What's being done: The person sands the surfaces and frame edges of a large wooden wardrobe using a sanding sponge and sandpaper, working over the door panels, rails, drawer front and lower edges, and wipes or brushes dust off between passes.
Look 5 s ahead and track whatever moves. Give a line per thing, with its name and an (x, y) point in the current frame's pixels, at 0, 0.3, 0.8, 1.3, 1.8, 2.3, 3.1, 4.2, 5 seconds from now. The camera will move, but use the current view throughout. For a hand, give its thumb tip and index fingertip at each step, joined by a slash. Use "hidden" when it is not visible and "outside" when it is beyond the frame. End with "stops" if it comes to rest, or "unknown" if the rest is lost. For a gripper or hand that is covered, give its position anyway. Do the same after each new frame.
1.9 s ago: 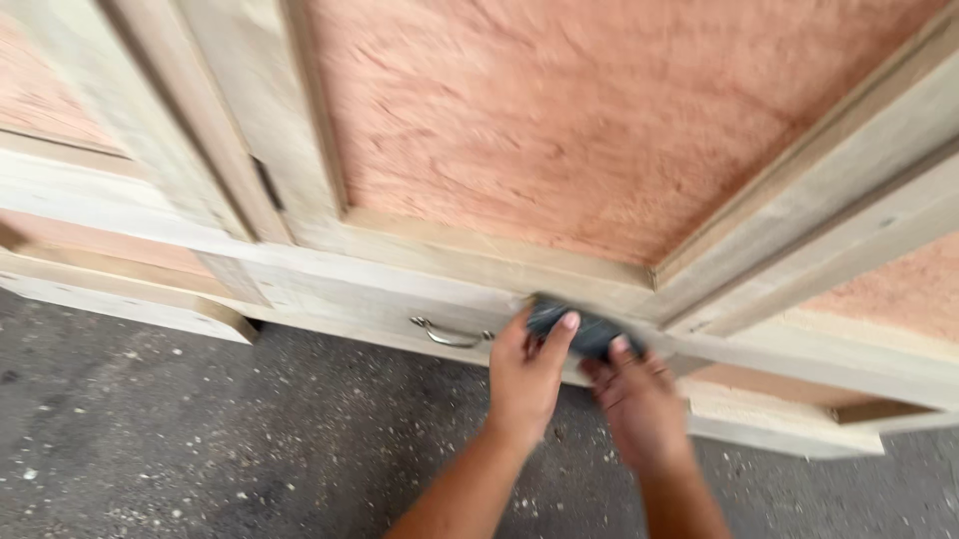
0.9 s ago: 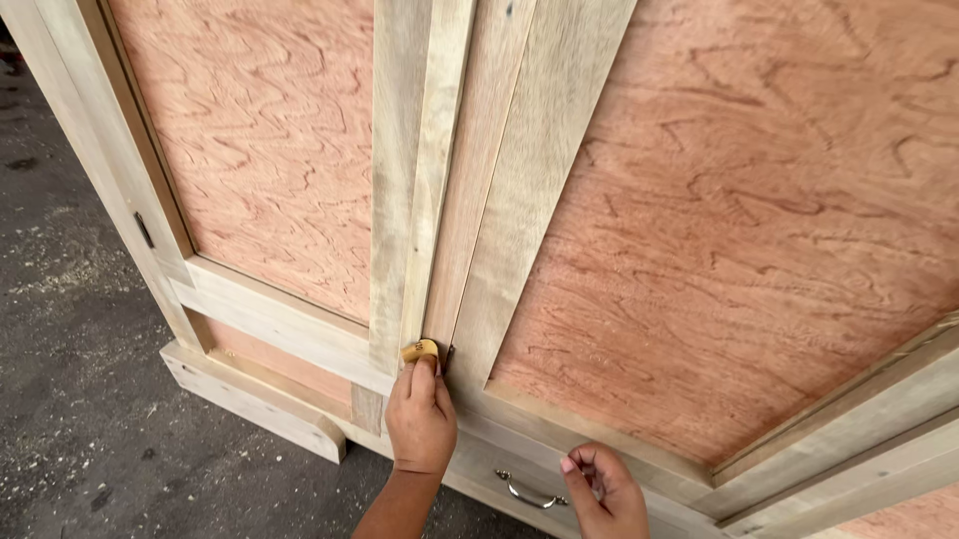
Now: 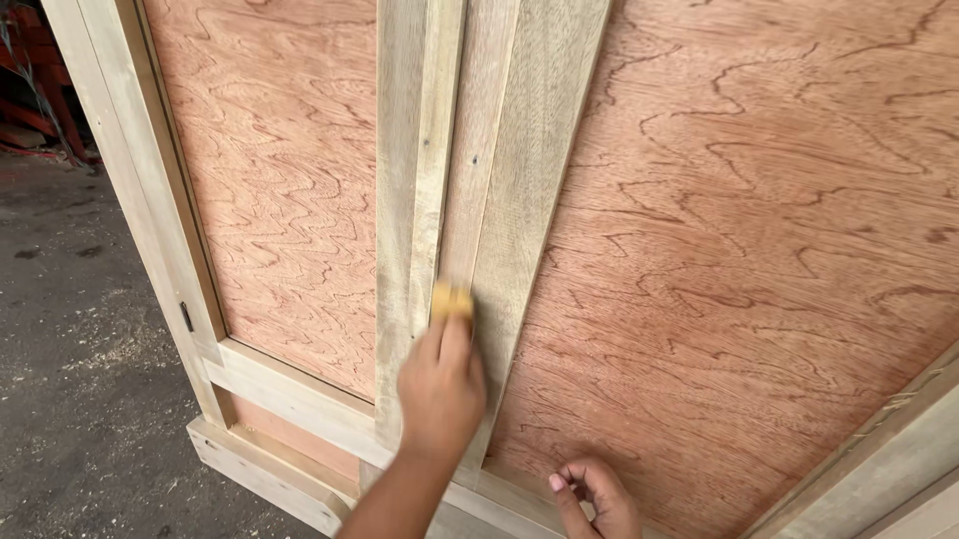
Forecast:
folded black and yellow sandpaper: (451, 301) (460, 231) (454, 402) (424, 375) (339, 447) (423, 127) (496, 223) hidden (440, 453)
left hand: (464, 330)/(463, 300) (473, 274)/(462, 262) (453, 378)/(420, 349) (441, 346)/(434, 336) (368, 423)/(364, 423) (463, 148)/(456, 169) (514, 227)/(502, 220) outside (463, 437)/(460, 430)
right hand: (551, 465)/(555, 466) (573, 439)/(579, 436) (515, 274)/(550, 191) (494, 210)/(555, 137) (498, 203)/(559, 133) (502, 228)/(562, 154) (553, 264)/(612, 211) (542, 241)/(600, 186) (553, 302)/(615, 251)

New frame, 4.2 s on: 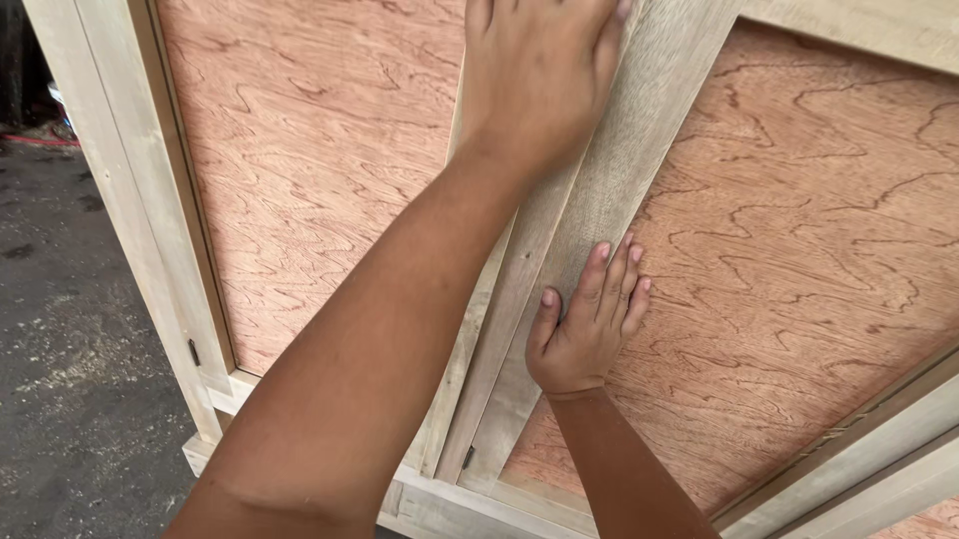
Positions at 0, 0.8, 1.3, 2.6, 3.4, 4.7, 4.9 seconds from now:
folded black and yellow sandpaper: hidden (453, 465) (565, 43) (516, 203) (478, 289) (459, 263) (456, 259)
left hand: (595, 68)/(603, 15) (472, 449)/(469, 443) (598, 100)/(605, 27) (534, 226)/(560, 164) (519, 276)/(529, 225) unknown
right hand: (555, 289)/(607, 246) (565, 344)/(622, 307) (542, 349)/(585, 313) (540, 353)/(583, 315) (526, 328)/(573, 288) (592, 225)/(642, 174) (608, 236)/(659, 183)

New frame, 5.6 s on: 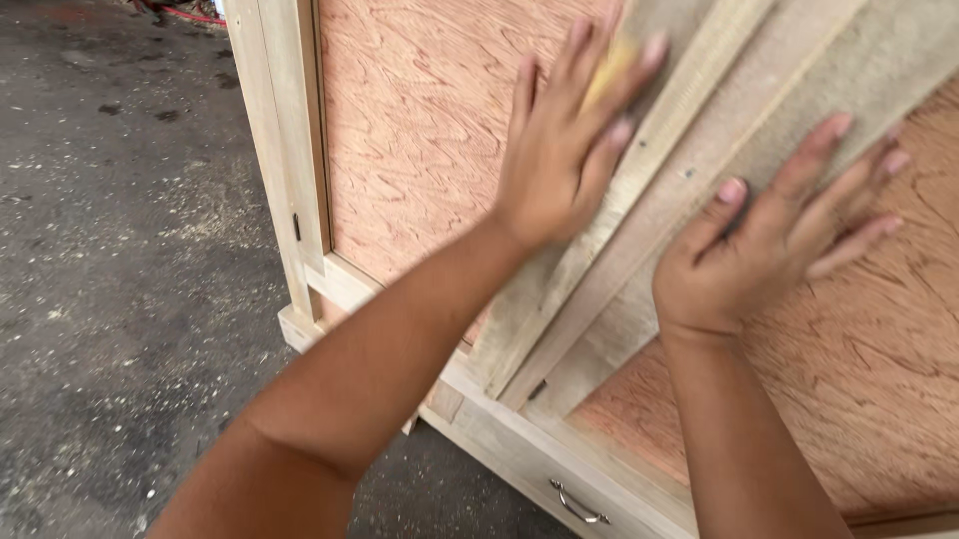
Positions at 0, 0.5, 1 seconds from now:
folded black and yellow sandpaper: (611, 72) (540, 211) hidden
left hand: (624, 123)/(644, 59) (546, 246)/(572, 205) (445, 383)/(486, 394)
right hand: (747, 183)/(842, 125) (747, 167)/(834, 123) (574, 381)/(635, 366)

